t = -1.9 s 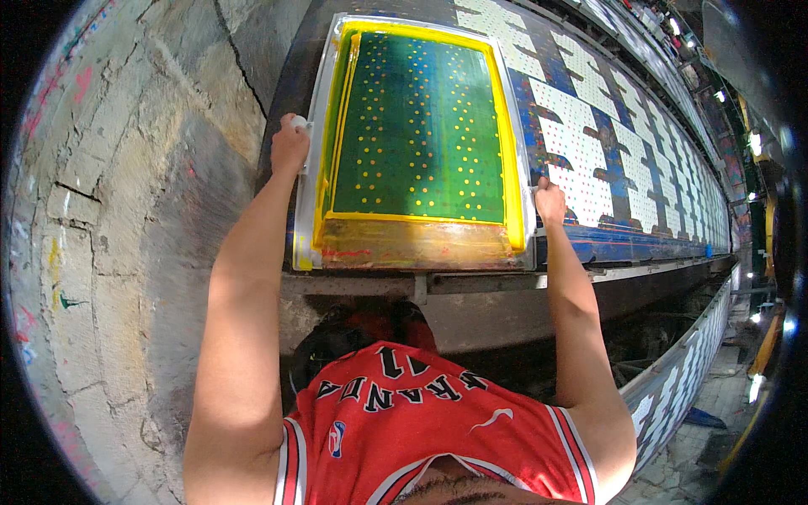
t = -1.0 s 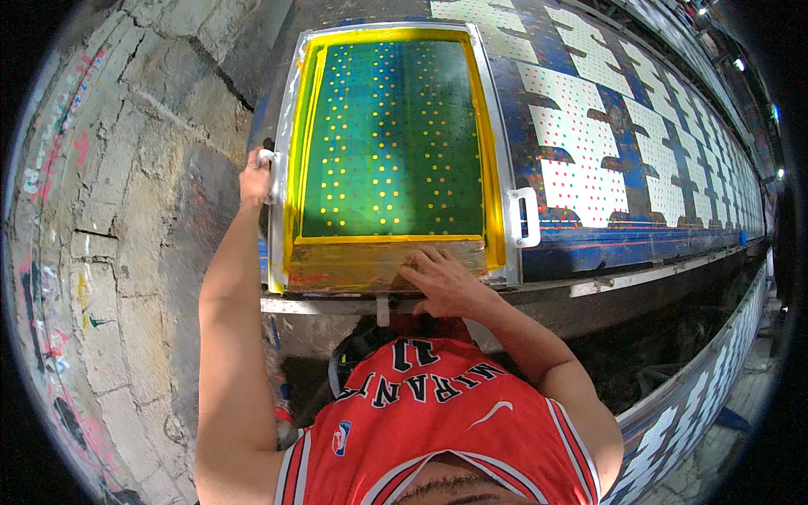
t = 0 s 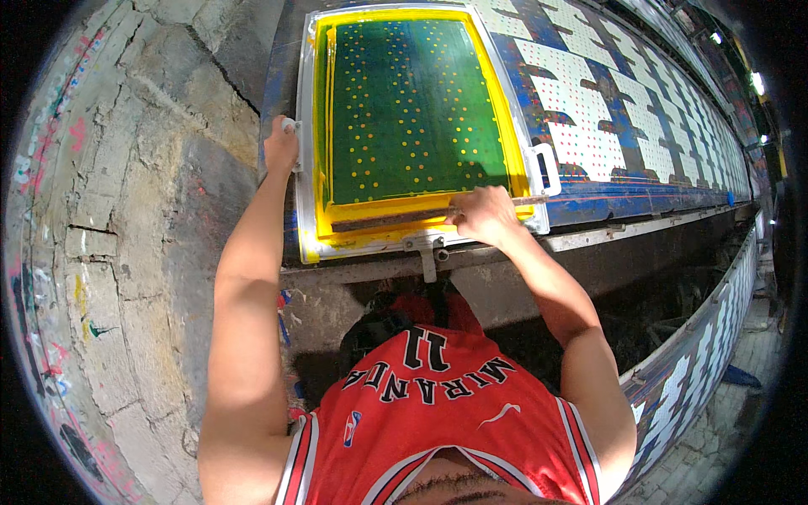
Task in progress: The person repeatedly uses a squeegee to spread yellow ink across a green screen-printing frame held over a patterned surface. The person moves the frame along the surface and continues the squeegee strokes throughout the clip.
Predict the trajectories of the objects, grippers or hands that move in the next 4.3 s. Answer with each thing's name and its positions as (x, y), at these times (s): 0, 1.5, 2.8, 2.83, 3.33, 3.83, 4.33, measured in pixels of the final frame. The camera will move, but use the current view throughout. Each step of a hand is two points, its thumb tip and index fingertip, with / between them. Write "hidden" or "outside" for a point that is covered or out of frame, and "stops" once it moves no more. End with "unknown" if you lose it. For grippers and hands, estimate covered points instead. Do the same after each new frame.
wooden squeegee: (436, 213) (396, 11) (429, 218) (428, 213) (434, 230) (452, 227) (452, 227)
left hand: (290, 127)/(283, 118) (285, 143)/(278, 136) (290, 131)/(284, 120) (290, 131)/(284, 120) (289, 123)/(284, 113) (279, 126)/(276, 117) (274, 127)/(269, 117)
right hand: (455, 218)/(465, 213) (401, 13)/(410, 5) (452, 218)/(452, 210) (453, 216)/(452, 208) (441, 253)/(458, 232) (547, 247)/(550, 229) (582, 221)/(583, 214)

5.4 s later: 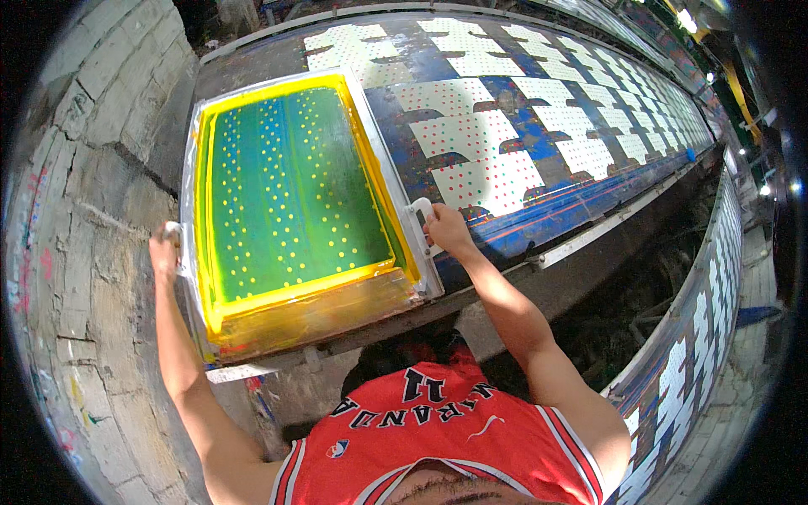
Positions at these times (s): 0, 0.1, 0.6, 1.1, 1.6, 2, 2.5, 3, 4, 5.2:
green screen-printing frame: (293, 196) (296, 193) (433, 142) (464, 145) (469, 149) (475, 151) (461, 150) (466, 154) stops
wooden squeegee: (318, 311) (322, 307) (484, 241) (513, 242) (515, 242) (522, 237) (509, 239) (515, 234) (449, 82) (486, 144)
left hand: (173, 232)/(168, 220) (171, 226)/(167, 215) (297, 179)/(286, 170) (348, 183)/(334, 174) (361, 183)/(346, 174) (363, 185)/(348, 175) (365, 181)/(352, 173) (368, 178)/(354, 170) (365, 189)/(354, 181) (364, 186)/(352, 180)
right hand: (429, 215)/(426, 217) (435, 208)/(431, 211) (544, 163)/(540, 169) (557, 175)/(554, 178) (562, 177)/(559, 182) (562, 178)/(565, 173) (540, 240)/(526, 228) (525, 237)/(526, 230) (440, 93)/(446, 89) (485, 152)/(487, 150)

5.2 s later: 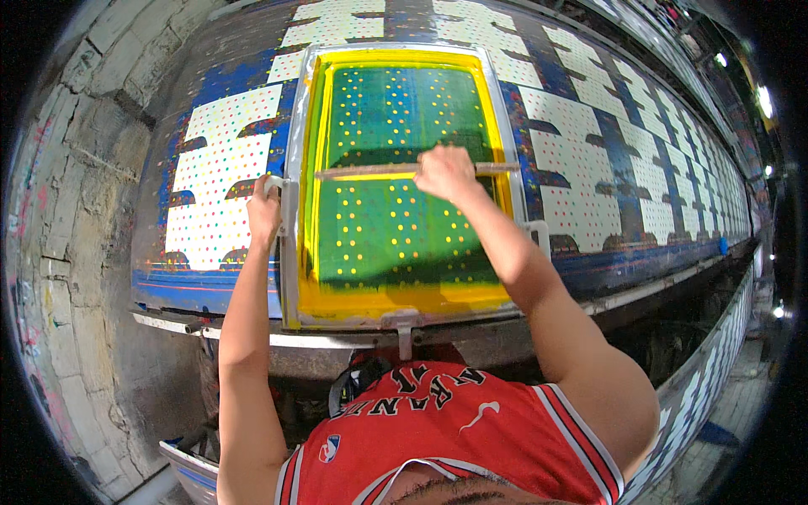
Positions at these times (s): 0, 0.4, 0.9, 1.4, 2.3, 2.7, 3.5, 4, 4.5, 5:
green screen-printing frame: (404, 174) (411, 175) (411, 174) (415, 176) (577, 180) (588, 181) (574, 182) stops
wooden squeegee: (417, 170) (421, 296) (421, 302) (419, 289) (576, 280) (585, 275) (574, 273) stops
left hand: (273, 189)/(269, 178) (275, 181)/(269, 170) (276, 179)/(270, 169) (263, 170)/(259, 158) (467, 172)/(450, 158) (485, 174)/(468, 162) (471, 179)/(457, 166) (477, 175)/(464, 162) (483, 175)/(471, 158) (483, 174)/(470, 159)
right hand: (426, 177)/(433, 175) (421, 311)/(432, 291) (426, 328)/(433, 294) (541, 230)/(532, 249) (636, 232)/(631, 247) (641, 235)/(635, 247) (633, 214)/(628, 223) (635, 214)/(634, 220) stops

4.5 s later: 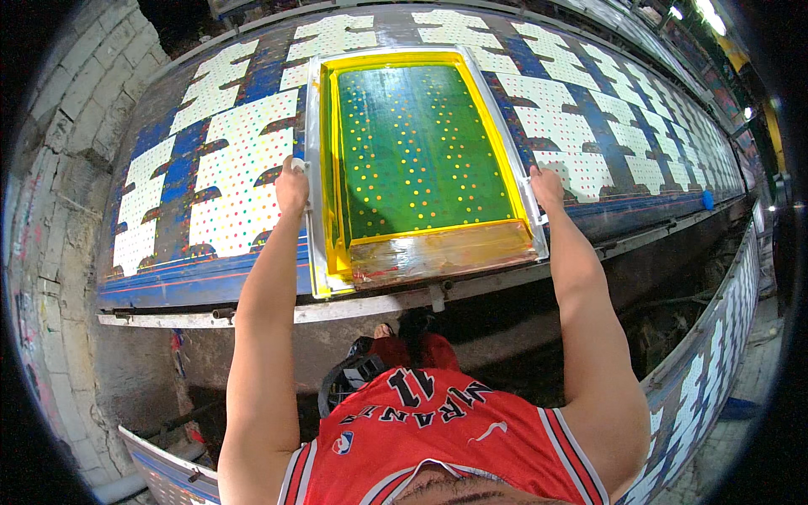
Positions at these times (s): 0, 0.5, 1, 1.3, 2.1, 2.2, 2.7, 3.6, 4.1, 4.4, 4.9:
right hand: (533, 168)/(539, 177) (534, 168)/(538, 179) (533, 169)/(537, 177) (534, 168)/(537, 177) (533, 169)/(536, 177) (533, 168)/(535, 177) (532, 169)/(536, 174) (531, 169)/(533, 179) (529, 171)/(532, 181) (527, 172)/(530, 182) (495, 208)/(499, 198)

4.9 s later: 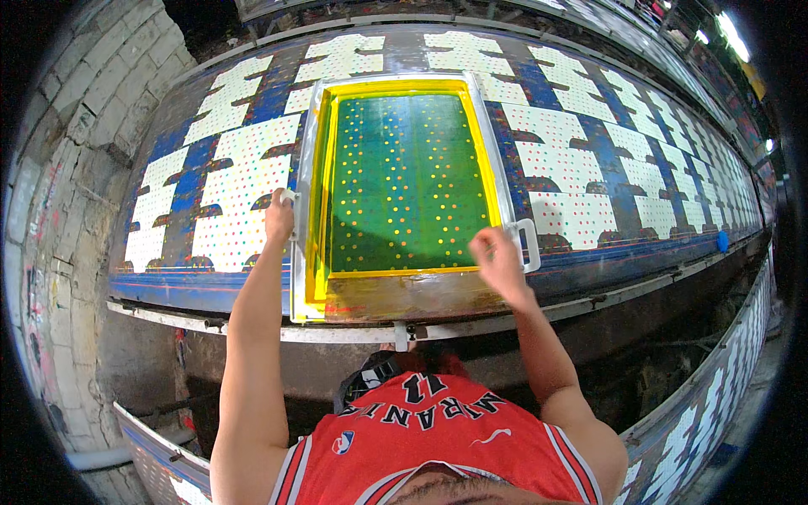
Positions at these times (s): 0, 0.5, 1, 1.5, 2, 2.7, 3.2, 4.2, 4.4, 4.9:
wooden squeegee: (415, 294) (415, 293) (417, 275) (418, 258) (405, 116) (396, 82) (405, 118) (413, 304) stops
right hand: (474, 255)/(481, 245) (438, 315)/(424, 299) (418, 279)/(427, 270) (427, 266)/(426, 255) (405, 124)/(411, 119) (402, 82)/(404, 78) (408, 116)/(412, 115) (421, 321)/(414, 301) (421, 330)/(409, 306) (527, 241)/(532, 231)

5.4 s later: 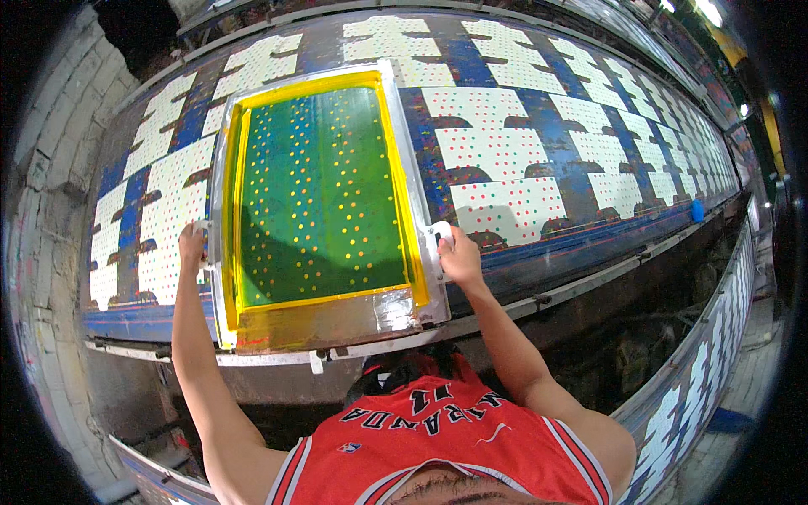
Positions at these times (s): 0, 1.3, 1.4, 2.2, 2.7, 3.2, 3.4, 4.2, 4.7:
green screen-printing frame: (322, 196) (505, 166) (504, 164) (497, 175) (475, 175) (486, 172) stops
wooden squeegee: (328, 319) (529, 280) (530, 279) (519, 279) (523, 277) (524, 271) (526, 262) (527, 257) (490, 135)
left hand: (198, 229)/(198, 224) (367, 190)/(365, 197) (364, 191)/(360, 197) (367, 191)/(355, 197) (367, 190)/(355, 197) (380, 185)/(368, 192) (383, 184)/(371, 190) (384, 186)/(373, 192) (383, 196)/(371, 202)
right hand: (441, 239)/(447, 231) (597, 206)/(591, 208) (597, 205)/(590, 208) (591, 208)/(586, 210) (579, 237)/(580, 225) (555, 281)/(549, 267) (546, 271)/(545, 259) (540, 262)/(537, 251) (494, 139)/(500, 135)

